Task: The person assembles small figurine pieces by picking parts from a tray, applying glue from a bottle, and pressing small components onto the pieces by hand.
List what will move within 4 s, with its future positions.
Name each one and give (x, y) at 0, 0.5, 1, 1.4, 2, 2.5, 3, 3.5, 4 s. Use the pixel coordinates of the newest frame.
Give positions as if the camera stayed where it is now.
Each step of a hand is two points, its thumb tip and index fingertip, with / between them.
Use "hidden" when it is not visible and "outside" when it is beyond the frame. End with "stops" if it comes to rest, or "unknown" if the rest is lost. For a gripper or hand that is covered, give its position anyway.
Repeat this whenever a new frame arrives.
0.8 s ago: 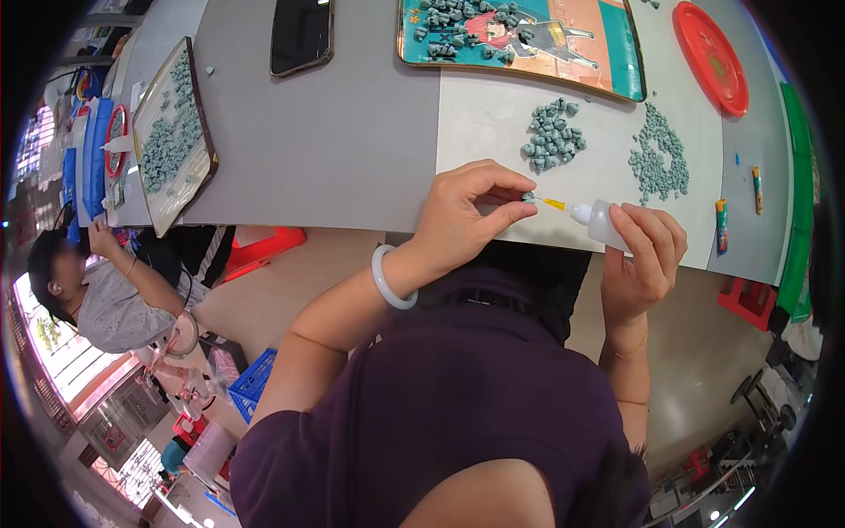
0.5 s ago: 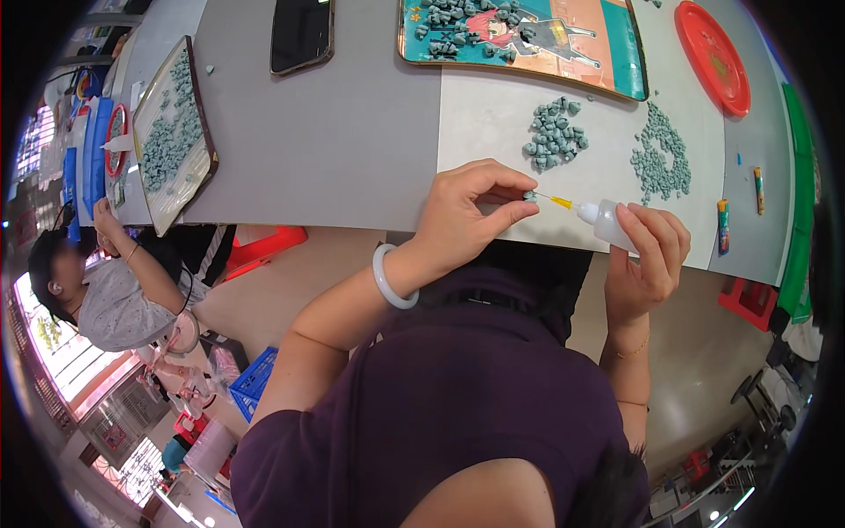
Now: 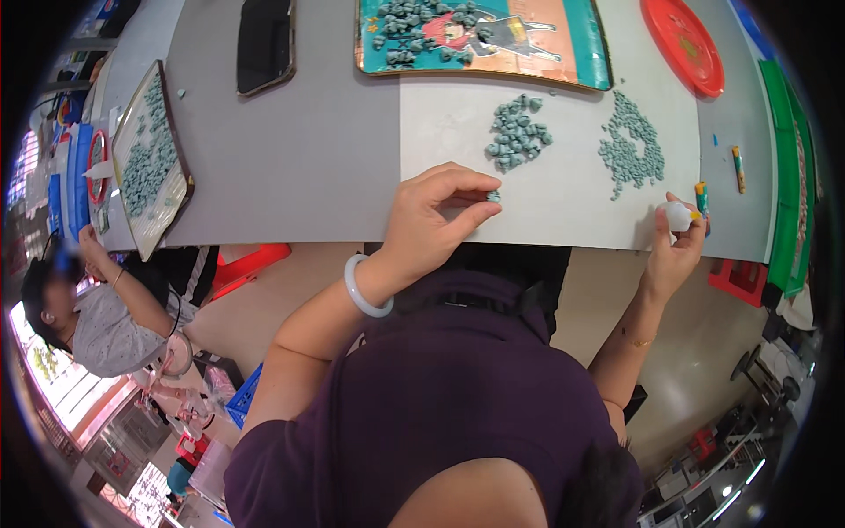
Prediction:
teal figurine piece: (494, 197) (490, 198) (492, 198) (495, 198) (498, 202) (498, 211) (500, 212) (499, 222) (501, 219)
tiny teal component: hidden hidden (577, 184) (577, 184) (507, 206) hidden hidden hidden hidden
left hand: (492, 208)/(497, 188) (483, 210)/(490, 189) (489, 209)/(493, 189) (492, 208)/(498, 188) (498, 217)/(501, 194) (494, 221)/(499, 201) (486, 214)/(500, 203) (483, 217)/(497, 215) (488, 216)/(498, 209)
right hand: (658, 209)/(674, 202) (628, 193)/(631, 189) (597, 187)/(602, 184) (585, 190)/(589, 187) (520, 207)/(523, 205) (503, 214)/(512, 206) (499, 220)/(511, 211) (495, 229)/(507, 221) (494, 226)/(509, 212)

